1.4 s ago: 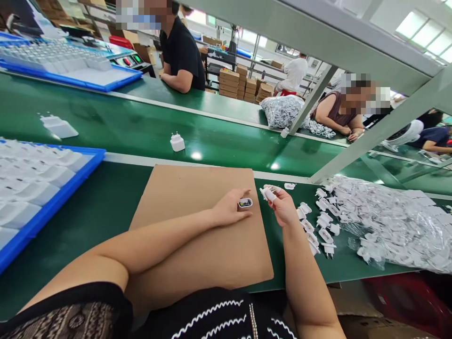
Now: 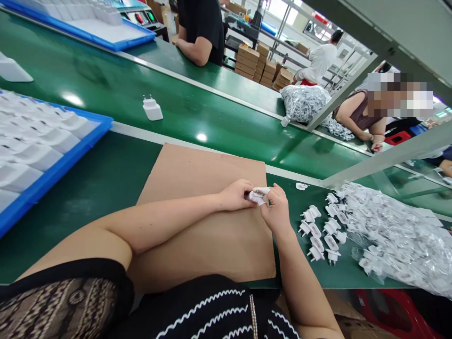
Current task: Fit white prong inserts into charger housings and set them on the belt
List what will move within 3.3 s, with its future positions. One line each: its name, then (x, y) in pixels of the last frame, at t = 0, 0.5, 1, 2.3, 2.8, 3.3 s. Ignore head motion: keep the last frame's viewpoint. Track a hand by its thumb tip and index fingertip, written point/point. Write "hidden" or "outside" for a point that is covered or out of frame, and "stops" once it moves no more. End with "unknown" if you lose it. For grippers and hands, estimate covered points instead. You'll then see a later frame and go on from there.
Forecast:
white charger housing: (249, 196) (291, 208) (228, 141) (232, 119) stops
white prong insert: (257, 196) (293, 204) (228, 137) (228, 112) stops
white prong insert: (301, 186) (301, 186) (300, 189) (260, 194) (263, 192) (264, 188)
left hand: (258, 205)/(255, 201) (257, 199)/(252, 193) (225, 142)/(216, 138) (263, 199)/(259, 187) (264, 197)/(259, 196) (265, 191)/(258, 193)
right hand: (261, 198)/(253, 193) (273, 188)/(279, 175) (285, 191)/(291, 184) (266, 188)/(265, 188) stops

